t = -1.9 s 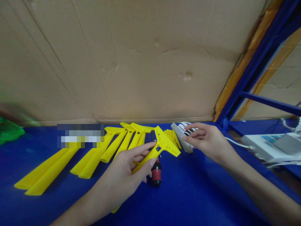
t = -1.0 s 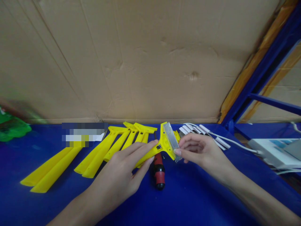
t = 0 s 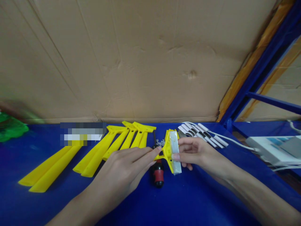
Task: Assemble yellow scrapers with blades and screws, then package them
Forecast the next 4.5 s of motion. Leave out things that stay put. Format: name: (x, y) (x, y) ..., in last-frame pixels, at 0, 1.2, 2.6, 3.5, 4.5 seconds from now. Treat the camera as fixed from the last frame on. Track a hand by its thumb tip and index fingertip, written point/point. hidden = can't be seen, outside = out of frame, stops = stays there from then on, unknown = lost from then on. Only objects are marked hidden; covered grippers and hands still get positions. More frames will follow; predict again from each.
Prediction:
yellow scraper handle: (158, 158) (150, 153) (153, 155) (153, 155) (149, 156)
metal scraper blade: (175, 151) (167, 149) (170, 151) (170, 165) (177, 153)
yellow blade clamp plate: hidden (179, 136) (190, 128) (170, 151) (170, 153)
left hand: (149, 162)/(160, 152) (147, 156)/(154, 147) (150, 159)/(157, 149) (149, 159)/(157, 151) (140, 161)/(162, 158)
right hand: (168, 159)/(172, 152) (184, 141)/(178, 134) (191, 124)/(191, 125) (167, 155)/(176, 142) (167, 160)/(170, 150)

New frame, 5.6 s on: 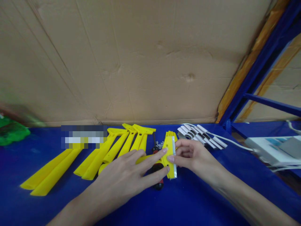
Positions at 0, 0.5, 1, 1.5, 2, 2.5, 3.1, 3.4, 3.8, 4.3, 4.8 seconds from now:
yellow scraper handle: (146, 158) (146, 159) (131, 143) (127, 140) (139, 149) (139, 150) (135, 148) (136, 149) (136, 148) (138, 148) (138, 153)
metal scraper blade: (174, 156) (175, 156) (151, 131) (147, 126) (158, 137) (157, 141) (151, 141) (152, 142) (151, 142) (155, 143) (164, 157)
yellow blade clamp plate: (169, 156) (169, 157) (146, 133) (142, 128) (153, 138) (152, 143) (147, 142) (148, 143) (148, 143) (150, 144) (159, 153)
red and black screwdriver: (158, 169) (158, 169) (155, 168) (158, 165) (189, 157) (187, 173) stops
left hand: (145, 169)/(165, 170) (145, 169)/(165, 171) (113, 150)/(144, 143) (111, 148)/(141, 137) (119, 156)/(152, 149) (115, 161)/(149, 152) (117, 156)/(143, 151) (118, 156)/(144, 149) (119, 156)/(144, 147) (118, 158)/(147, 146) (127, 160)/(155, 151)
right hand: (163, 164)/(171, 153) (163, 165)/(169, 154) (158, 159)/(160, 160) (157, 169)/(151, 166) (188, 161)/(185, 164) (178, 148)/(176, 151) (162, 153)/(161, 155) (163, 156)/(163, 156) (162, 155)/(163, 155) (162, 143)/(171, 146) (161, 141)/(164, 150)

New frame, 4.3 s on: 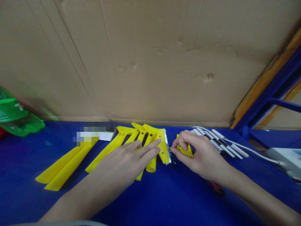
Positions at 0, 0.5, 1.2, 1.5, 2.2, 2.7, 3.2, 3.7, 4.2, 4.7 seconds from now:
yellow scraper handle: (150, 149) (151, 155) (148, 153) (147, 153) (149, 146) (150, 148) (151, 148) (152, 149) (156, 154) (156, 156)
metal scraper blade: (168, 146) (180, 162) (176, 155) (176, 154) (165, 144) (168, 146) (169, 140) (169, 143) (176, 147) (178, 151)
yellow blade clamp plate: (163, 146) (174, 157) (171, 154) (171, 154) (160, 145) (163, 147) (164, 145) (165, 147) (170, 147) (172, 149)
small metal nut: (170, 149) hidden hidden hidden (157, 136) (160, 137) (162, 136) (162, 137) (167, 136) hidden
left hand: (130, 158)/(160, 148) (140, 161)/(170, 155) (135, 163)/(167, 154) (133, 163)/(167, 153) (132, 154)/(156, 147) (132, 156)/(158, 148) (134, 157)/(162, 147) (133, 158)/(161, 147) (139, 159)/(167, 157) (142, 160)/(171, 159)
right hand: (176, 146)/(189, 151) (177, 144)/(181, 154) (183, 151)/(177, 155) (184, 152)/(181, 159) (177, 151)/(178, 157) (178, 151)/(183, 155) (171, 152)/(174, 162) (180, 152)/(187, 162) (172, 136)/(178, 137) (166, 152)/(173, 149)

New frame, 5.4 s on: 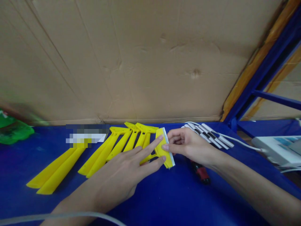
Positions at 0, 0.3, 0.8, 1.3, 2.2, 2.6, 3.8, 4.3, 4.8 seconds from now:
yellow scraper handle: (148, 159) (145, 158) (140, 146) (128, 162) (129, 165) (129, 169) (133, 170) (132, 168) (133, 166)
metal scraper blade: (169, 148) (168, 148) (159, 138) (150, 128) (152, 126) (156, 128) (158, 132) (154, 130) (154, 130)
yellow blade clamp plate: (163, 148) (161, 148) (154, 140) hidden hidden hidden hidden hidden hidden
red and black screwdriver: (200, 171) (200, 171) (200, 171) (200, 171) (200, 171) (200, 171) (194, 159) (201, 144) (207, 154)
left hand: (129, 166)/(163, 161) (129, 165)/(162, 159) (130, 159)/(154, 148) (140, 140)/(141, 129) (144, 146)/(147, 132) (144, 148)/(148, 134) (149, 151)/(149, 135) (147, 147)/(147, 133) (146, 147)/(147, 132)
right hand: (157, 152)/(166, 149) (155, 151)/(163, 148) (167, 133)/(169, 135) (169, 159)/(166, 160) (165, 141)/(168, 147) (161, 141)/(165, 131) (186, 154)/(193, 152) (196, 143)/(189, 134) (202, 156)/(192, 147)

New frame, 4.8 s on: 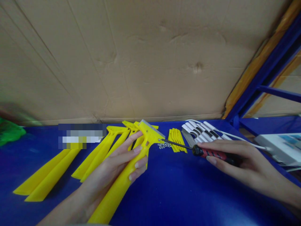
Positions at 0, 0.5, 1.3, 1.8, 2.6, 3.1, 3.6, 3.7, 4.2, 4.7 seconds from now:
yellow scraper handle: (131, 168) (132, 169) (130, 167) (131, 170) (131, 169) (137, 174) (140, 179) (137, 176) stops
red and black screwdriver: (212, 154) (209, 155) (208, 143) (204, 147) (200, 148) (206, 143) (213, 147) (212, 146) stops
left hand: (145, 148)/(146, 131) (147, 148)/(146, 134) (145, 146)/(141, 130) (146, 149)/(146, 132) (145, 146)/(144, 133) (153, 149)/(148, 136) stops
right hand: (206, 156)/(195, 147) (209, 159)/(199, 145) (213, 135)/(208, 139) (210, 140)/(207, 141) (213, 154)/(203, 148) (219, 130)/(212, 137) (220, 129)/(214, 136) (219, 133)/(211, 134) (220, 137)/(214, 130) (223, 141)/(220, 130)

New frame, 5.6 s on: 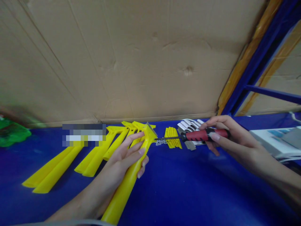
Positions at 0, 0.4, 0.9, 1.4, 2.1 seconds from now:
right hand: (208, 130)/(206, 126) (206, 133)/(204, 126) (205, 132)/(202, 129) (206, 129)/(202, 130) (204, 134)/(202, 127)

